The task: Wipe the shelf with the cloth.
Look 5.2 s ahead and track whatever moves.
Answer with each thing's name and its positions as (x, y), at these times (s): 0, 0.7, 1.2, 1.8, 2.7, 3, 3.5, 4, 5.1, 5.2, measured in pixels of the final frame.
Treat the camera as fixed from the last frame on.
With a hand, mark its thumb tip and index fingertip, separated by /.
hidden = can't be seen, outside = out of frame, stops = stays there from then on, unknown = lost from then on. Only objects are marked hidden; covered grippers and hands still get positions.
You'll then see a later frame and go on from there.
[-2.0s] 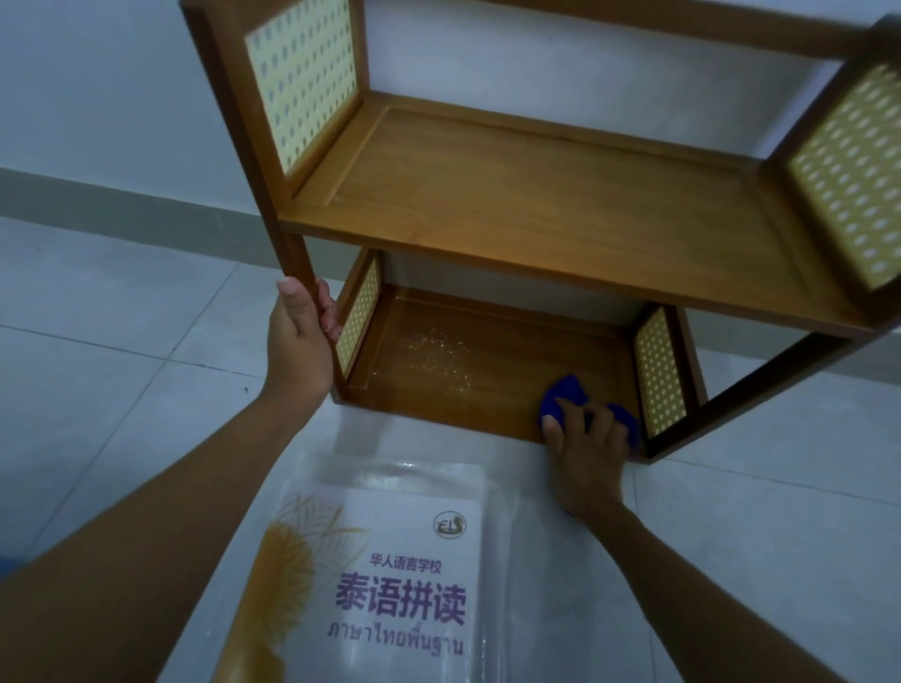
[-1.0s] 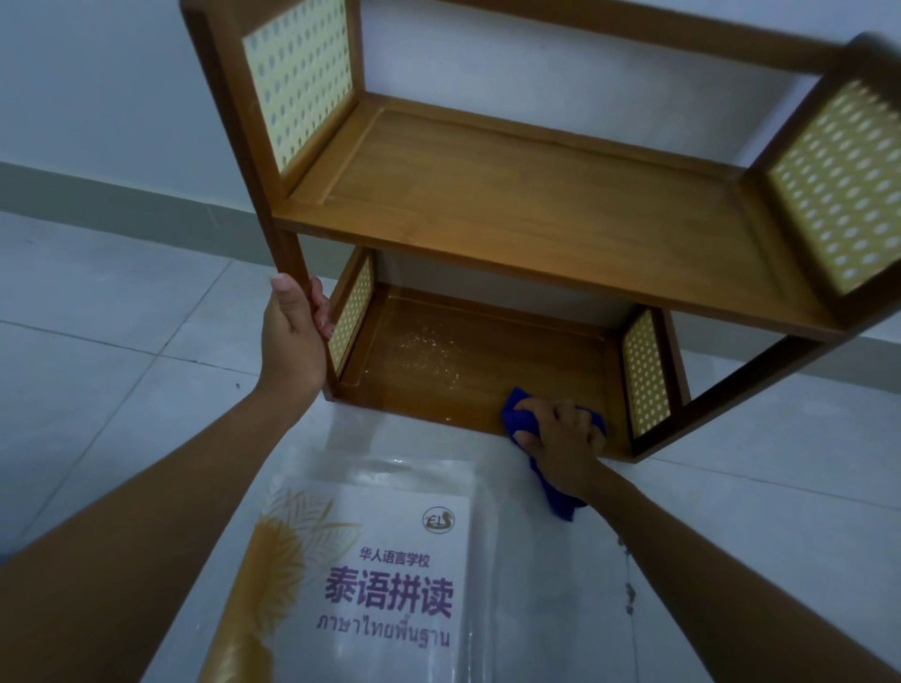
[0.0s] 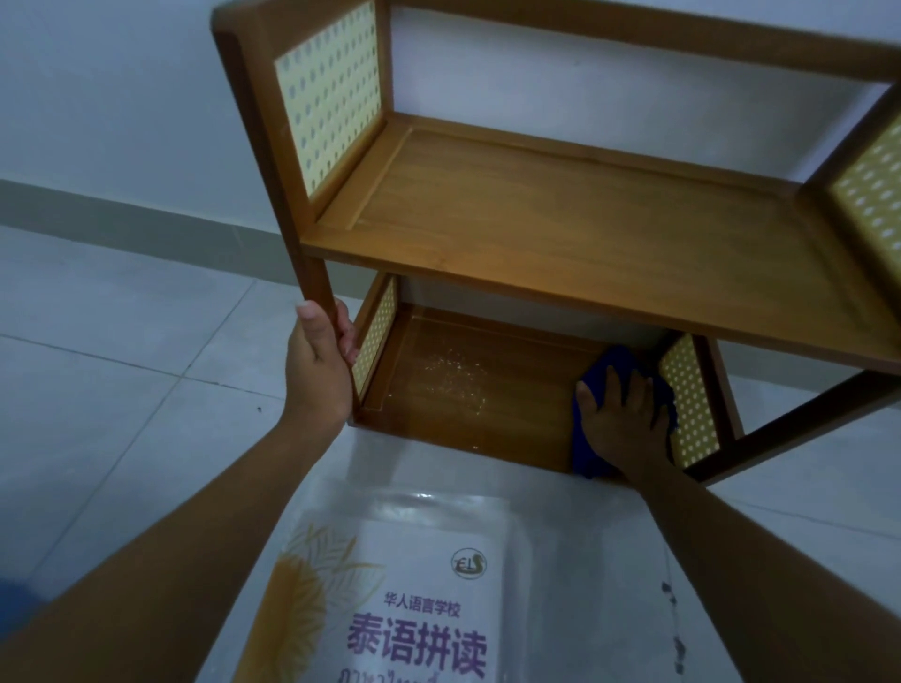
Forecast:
blue cloth: (619, 401) (553, 394) (458, 396) (506, 395) (431, 416) (428, 422) (422, 431) (413, 429) (429, 364) (432, 363)
right hand: (575, 390)/(596, 396) (520, 390)/(536, 362) (414, 404)/(431, 366) (455, 387)/(488, 359) (393, 417)/(385, 390) (388, 423)/(381, 390) (403, 441)/(385, 402) (394, 445)/(367, 414) (401, 340)/(416, 327) (404, 344)/(417, 321)

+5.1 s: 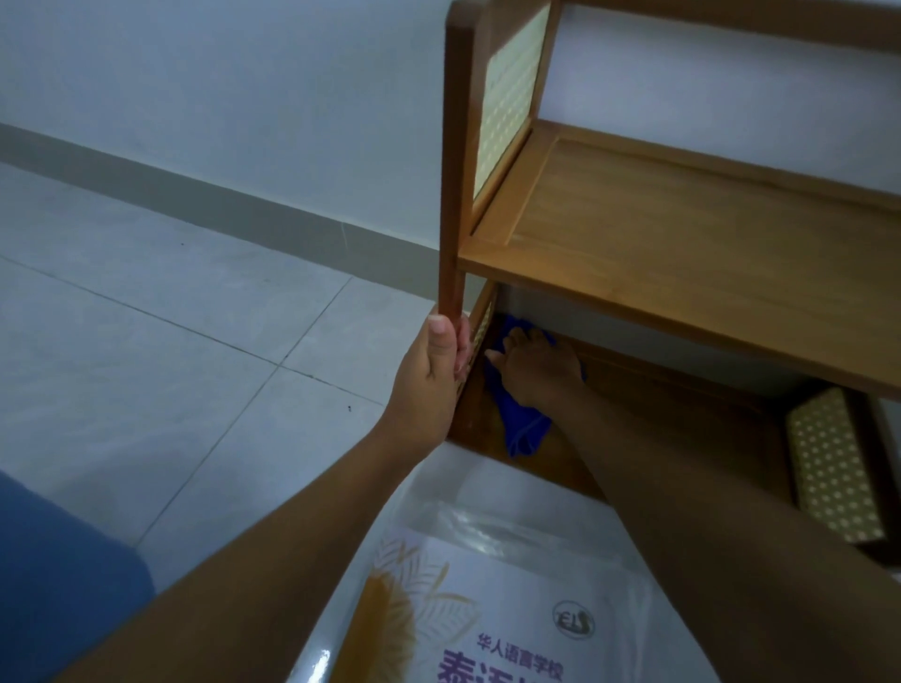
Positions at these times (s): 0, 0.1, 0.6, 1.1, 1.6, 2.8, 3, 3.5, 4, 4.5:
blue cloth: (518, 383) (522, 382) (549, 387) (526, 420) (514, 451) (550, 399) (542, 390) (505, 418) (524, 400) (464, 371)
left hand: (451, 312)/(470, 353) (451, 311)/(470, 352) (452, 310)/(478, 350) (451, 308)/(469, 352) (449, 309)/(469, 352) (455, 310)/(473, 351) (453, 309)/(471, 352) (453, 308)/(471, 351) (451, 316)/(445, 302) (452, 317)/(451, 293)
right hand: (494, 354)/(507, 341) (497, 359)/(509, 336) (513, 360)/(532, 346) (481, 413)/(484, 381) (473, 449)/(468, 417) (541, 375)/(546, 351) (510, 365)/(526, 344) (454, 426)/(466, 370) (521, 361)/(520, 329) (465, 327)/(454, 291)

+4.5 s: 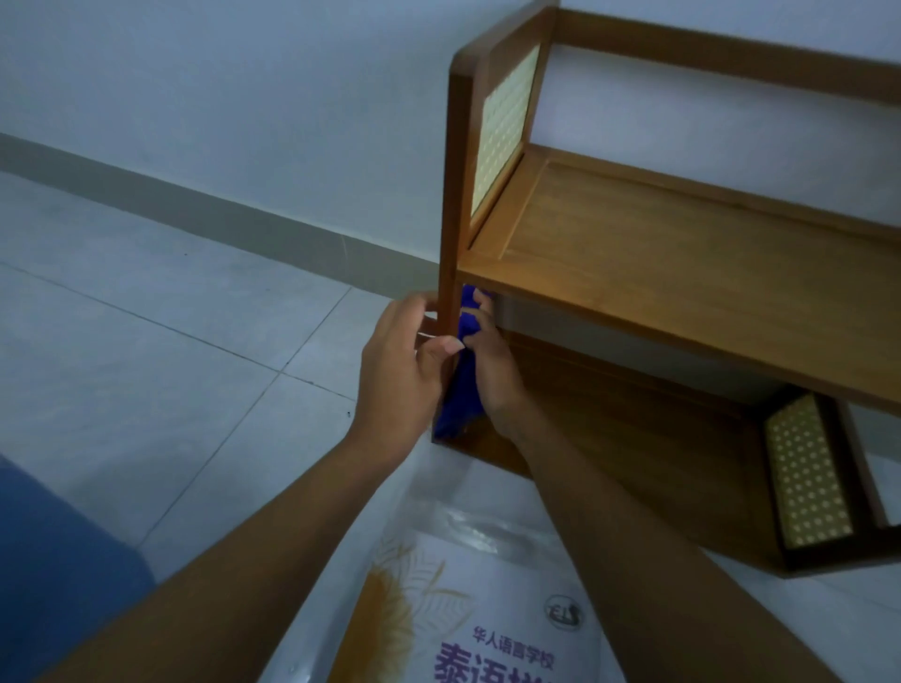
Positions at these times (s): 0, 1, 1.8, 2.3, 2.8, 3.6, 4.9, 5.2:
blue cloth: (460, 377) (443, 436) (725, 449) (849, 469) (863, 485) (892, 515) (863, 610) (885, 632)
left hand: (450, 325)/(449, 303) (448, 326)/(445, 307) (546, 463)/(544, 462) (619, 545)/(607, 487) (613, 540)/(609, 486) (611, 540)/(610, 489) (640, 502)/(625, 456) (727, 511)/(706, 496)
right hand: (462, 336)/(451, 301) (453, 379)/(438, 377) (745, 514)/(729, 448) (805, 490)/(810, 439) unknown

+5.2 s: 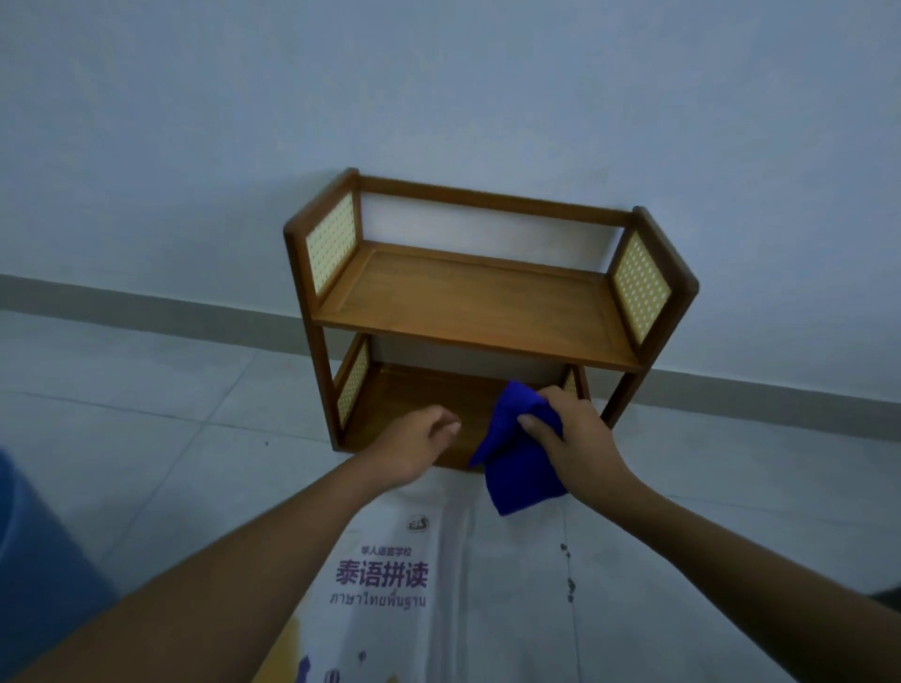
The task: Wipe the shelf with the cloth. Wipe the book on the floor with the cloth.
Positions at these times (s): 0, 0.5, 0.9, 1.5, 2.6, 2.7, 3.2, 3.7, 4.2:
blue cloth: (521, 451) (484, 366) (400, 440) (293, 462) (263, 484) (283, 484) outside (335, 633) (332, 672)
left hand: (461, 418)/(464, 419) (418, 314)/(425, 321) (366, 289)/(344, 343) (279, 286)/(267, 243) (229, 390)/(252, 350) (231, 397)/(227, 370) (179, 588)/(162, 603) (278, 534)/(281, 538) outside/(272, 676)
right hand: (519, 407)/(521, 408) (512, 293)/(498, 298) (462, 392)/(470, 384) (251, 555)/(402, 294) (396, 394)/(375, 389) (397, 398)/(369, 390) (343, 596)/(325, 599) (390, 542)/(371, 547) outside

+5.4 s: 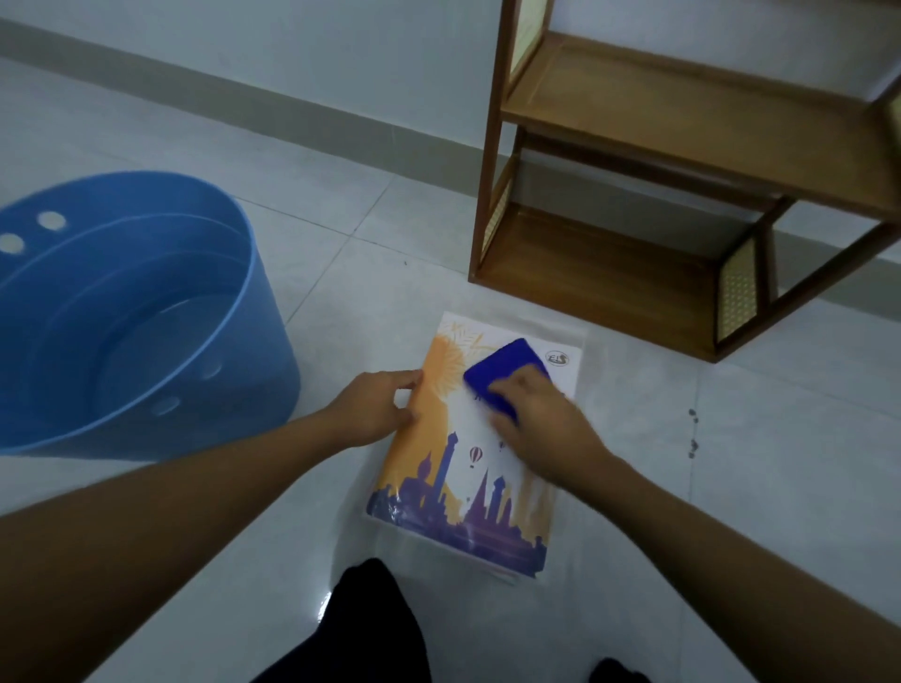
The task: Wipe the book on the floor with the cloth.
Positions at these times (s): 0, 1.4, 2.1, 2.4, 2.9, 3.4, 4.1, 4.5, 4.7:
blue cloth: (507, 376) (488, 350) (467, 464) (456, 461) (526, 412) (552, 376) (664, 376) (765, 307) (874, 228)
white and orange book in clear plastic cover: (477, 439) (477, 439) (477, 439) (477, 439) (477, 439) (478, 440) (503, 429) (580, 375) (649, 314)
left hand: (421, 409)/(421, 363) (416, 420)/(413, 360) (409, 407)/(425, 365) (411, 407)/(423, 362) (417, 412)/(416, 360) (450, 419)/(412, 382) (476, 382)/(467, 363) (601, 291)/(584, 255) (787, 240)/(788, 174)
right hand: (487, 411)/(488, 388) (456, 354)/(453, 315) (444, 499)/(423, 456) (419, 506)/(408, 457) (499, 434)/(491, 388) (530, 374)/(543, 338) (677, 335)/(674, 350) (797, 228)/(761, 259) outside/(861, 137)

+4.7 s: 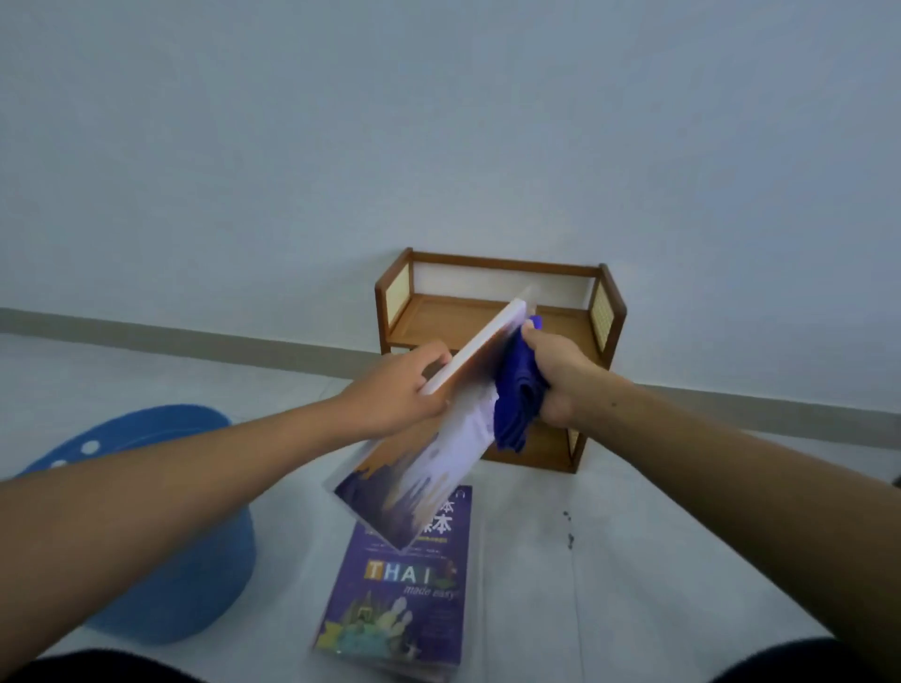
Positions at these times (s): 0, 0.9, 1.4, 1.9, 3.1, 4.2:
blue cloth: (517, 386) (589, 323) (626, 317) (652, 315) (505, 249) (452, 312)
white and orange book in clear plastic cover: (429, 434) (480, 408) (501, 391) (534, 374) (518, 369) (448, 346)
left hand: (455, 399)/(450, 378) (415, 337)/(389, 339) (445, 333)/(451, 361) (468, 313)/(473, 292) (454, 287)/(468, 269) (386, 274)/(406, 274)
right hand: (516, 321)/(505, 353) (542, 291)/(552, 280) (581, 283)/(584, 287) (669, 278)/(650, 285) (510, 269)/(500, 225) (444, 345)/(430, 297)

